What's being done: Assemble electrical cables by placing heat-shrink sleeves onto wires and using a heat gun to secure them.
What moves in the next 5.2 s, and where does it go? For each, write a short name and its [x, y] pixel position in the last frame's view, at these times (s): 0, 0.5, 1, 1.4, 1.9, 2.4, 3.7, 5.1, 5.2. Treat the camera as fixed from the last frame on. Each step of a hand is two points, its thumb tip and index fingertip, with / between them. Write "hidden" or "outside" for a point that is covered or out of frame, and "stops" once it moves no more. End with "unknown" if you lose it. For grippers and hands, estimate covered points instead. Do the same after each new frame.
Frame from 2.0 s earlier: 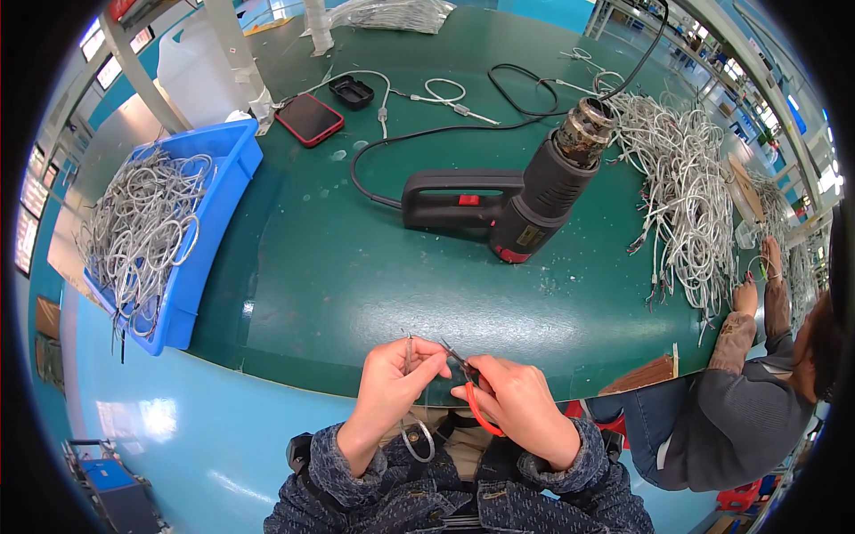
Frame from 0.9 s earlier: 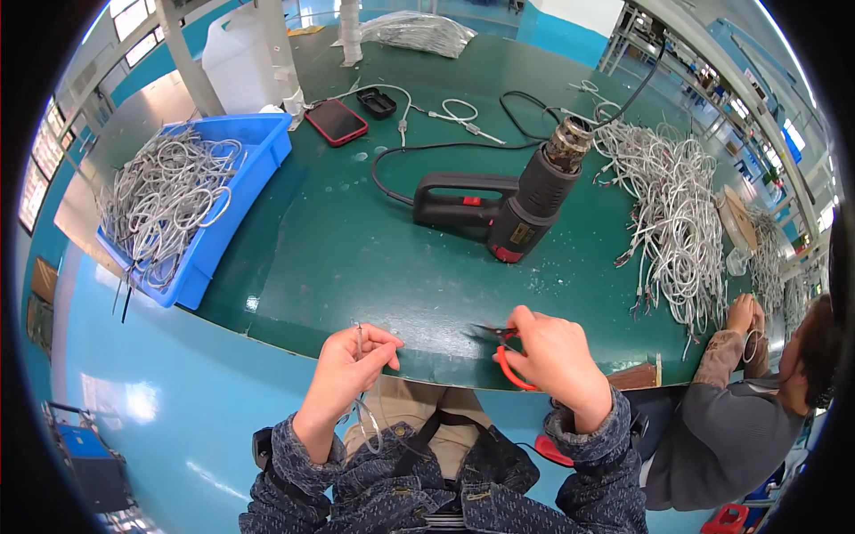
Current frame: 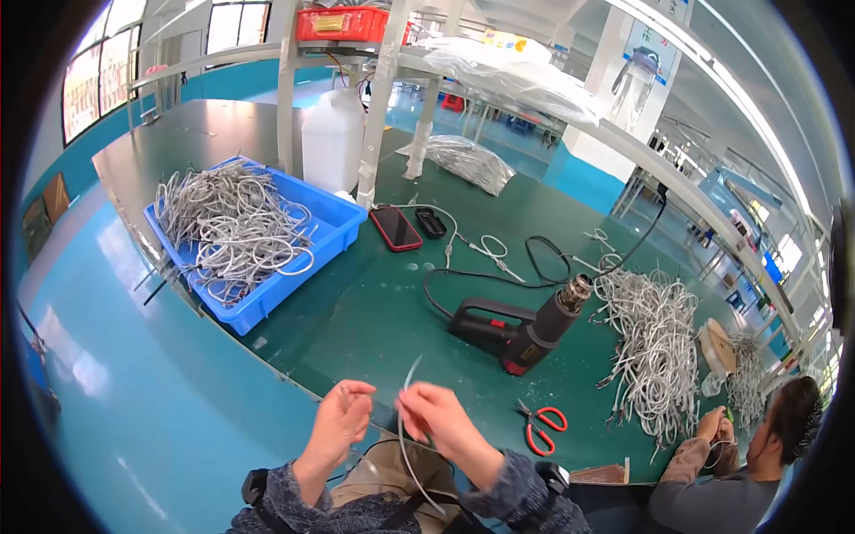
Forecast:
looped grey cable: [346, 400] [359, 459] [377, 493] [386, 488] [414, 488] [413, 488] [415, 484] [411, 432] [413, 431]
long clear heat-shrink tube: [402, 434] [361, 360] stops
left hand: [369, 396]/[373, 394] [349, 403]/[374, 409] [390, 426]/[409, 438] [400, 422]/[407, 433] [424, 442]/[424, 445] [424, 446]/[423, 448] [427, 449]/[427, 448] [411, 432]/[406, 432] [413, 432]/[407, 430]
right hand: [401, 392]/[398, 406] [442, 356]/[437, 348] [470, 377]/[472, 372] [465, 398]/[467, 396] [452, 444]/[451, 438] [453, 443]/[449, 440] [446, 444]/[446, 440] [460, 410]/[459, 408] [456, 424]/[454, 422]

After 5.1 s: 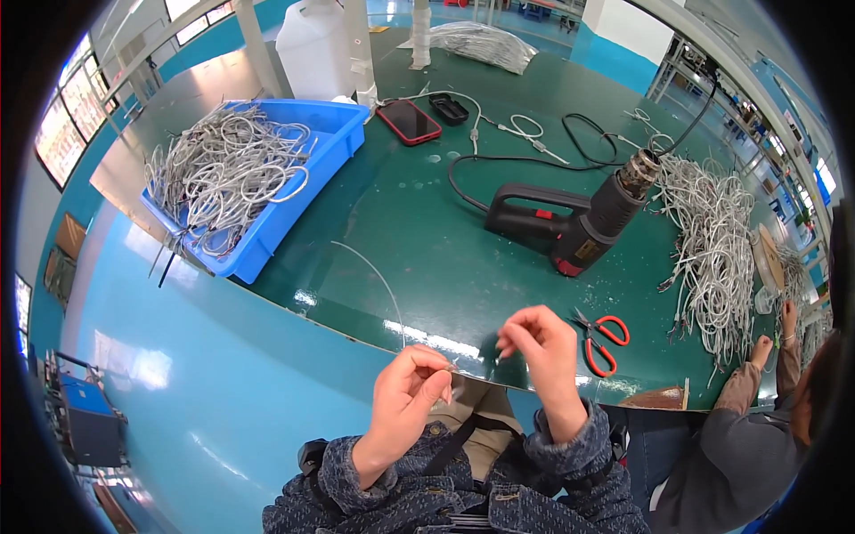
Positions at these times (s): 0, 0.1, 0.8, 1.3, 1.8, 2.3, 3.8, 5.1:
looped grey cable: [448, 371] [450, 370] [453, 389] [456, 392] [461, 396] [463, 397] [527, 380] [498, 378]
left hand: [447, 372]/[442, 371] [448, 372]/[443, 369] [451, 395]/[444, 384] [455, 397]/[447, 386] [461, 400]/[455, 391] [460, 405]/[456, 395] [524, 380]/[523, 372] [498, 380]/[496, 368]
right hand: [507, 331]/[505, 329] [502, 353]/[500, 351] [476, 386]/[464, 386] [477, 388]/[467, 388] [477, 394]/[475, 388] [477, 397]/[476, 387] [553, 384]/[566, 371] [515, 379]/[521, 375]

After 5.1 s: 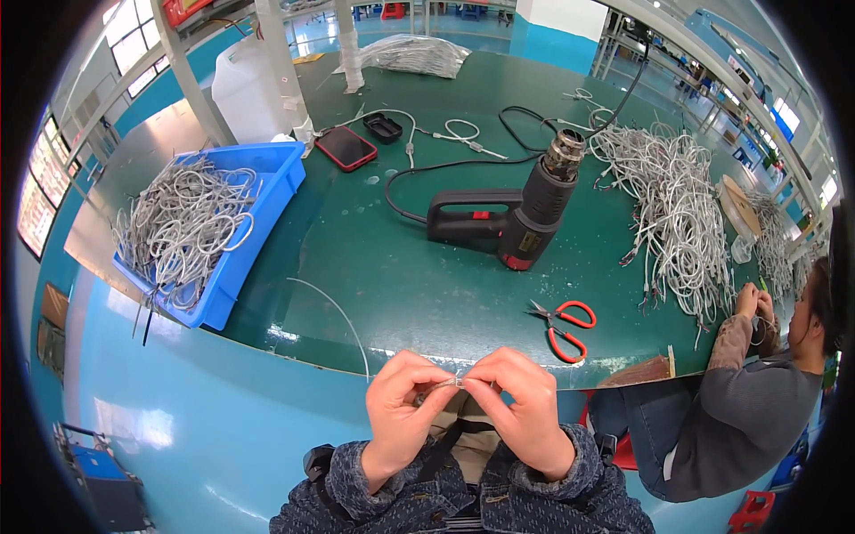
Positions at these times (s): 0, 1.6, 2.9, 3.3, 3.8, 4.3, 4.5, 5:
red-handled scissors: [562, 326] [449, 401] [452, 403] [452, 402] [453, 404] [457, 404] [479, 402] [548, 331]
looped grey cable: [453, 384] [419, 370] [421, 371] [421, 369] [421, 370] [424, 370] [426, 366] [443, 404]
left hand: [454, 386]/[449, 375] [421, 373]/[420, 367] [423, 369]/[424, 363] [424, 368]/[422, 366] [428, 371]/[426, 365] [433, 371]/[429, 366] [433, 370]/[430, 365] [442, 373]/[440, 370]
right hand: [469, 383]/[473, 379] [453, 401]/[443, 366] [452, 400]/[441, 365] [449, 400]/[442, 365] [448, 398]/[444, 368] [452, 398]/[448, 369] [471, 386]/[473, 352] [480, 378]/[479, 355]

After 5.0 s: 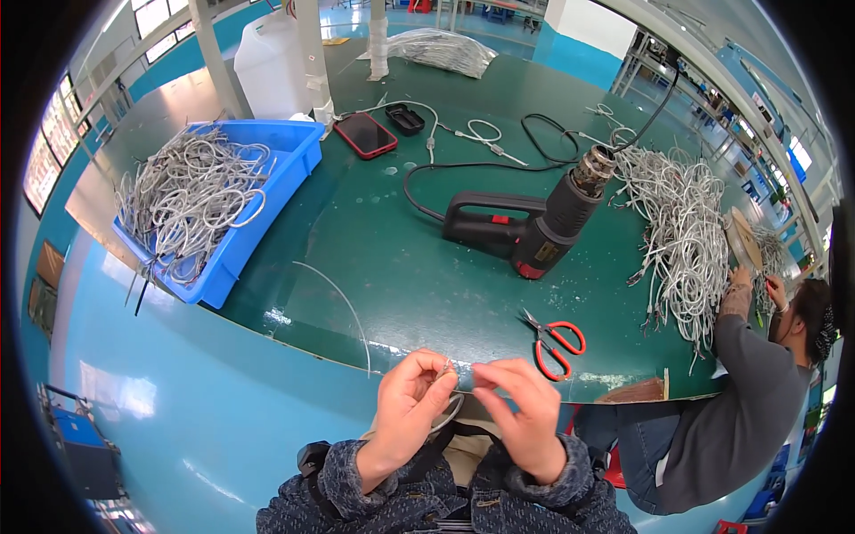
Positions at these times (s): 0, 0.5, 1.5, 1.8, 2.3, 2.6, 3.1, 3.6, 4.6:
looped grey cable: [449, 407] [449, 415] [459, 380] [460, 382] [441, 401] [440, 412] [448, 411] [447, 410] [461, 395]
left hand: [451, 376]/[449, 372] [454, 385]/[452, 382] [459, 382]/[457, 374] [462, 384]/[459, 375] [449, 376]/[455, 374] [447, 379]/[450, 375] [451, 389]/[447, 380] [450, 393]/[448, 381] [455, 396]/[456, 386]
right hand: [487, 384]/[490, 361] [464, 387]/[469, 375] [473, 379]/[470, 379] [478, 375]/[472, 377] [502, 363]/[495, 359] [492, 366]/[485, 365] [478, 366]/[471, 377] [477, 371]/[469, 382] [472, 391]/[475, 388]

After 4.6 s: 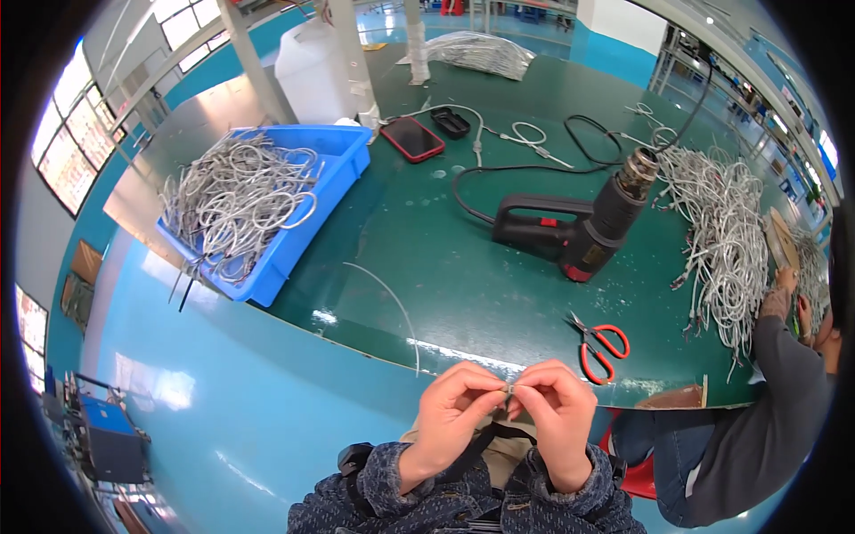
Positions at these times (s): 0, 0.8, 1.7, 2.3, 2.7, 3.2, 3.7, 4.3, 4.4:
looped grey cable: [505, 394] [498, 400] [503, 398] [505, 398] [508, 399] [503, 397] [511, 416] [549, 280] [557, 249]
right hand: [517, 390]/[519, 387] [525, 383]/[522, 382] [523, 382]/[515, 394] [524, 383]/[518, 395] [524, 383]/[518, 395] [528, 385]/[523, 386] [544, 377]/[542, 368] [614, 346]/[612, 340] [613, 345]/[611, 339]

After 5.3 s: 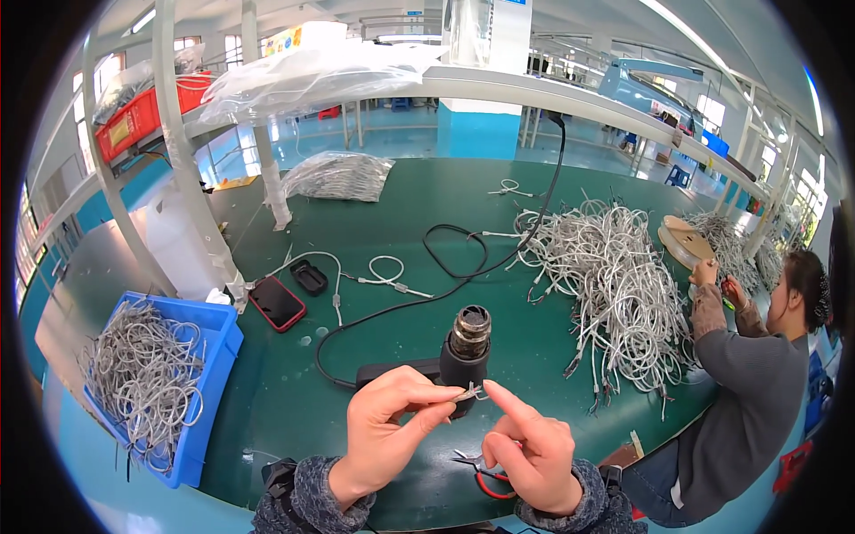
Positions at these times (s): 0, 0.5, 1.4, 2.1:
looped grey cable: [461, 396] [451, 397] [412, 386] [429, 367]
left hand: [445, 405]/[453, 395] [446, 417]/[450, 399] [411, 343]/[417, 332] [436, 335]/[437, 326]
right hand: [495, 434]/[486, 383] [471, 436]/[463, 400] [512, 411]/[517, 384] [502, 417]/[509, 386]

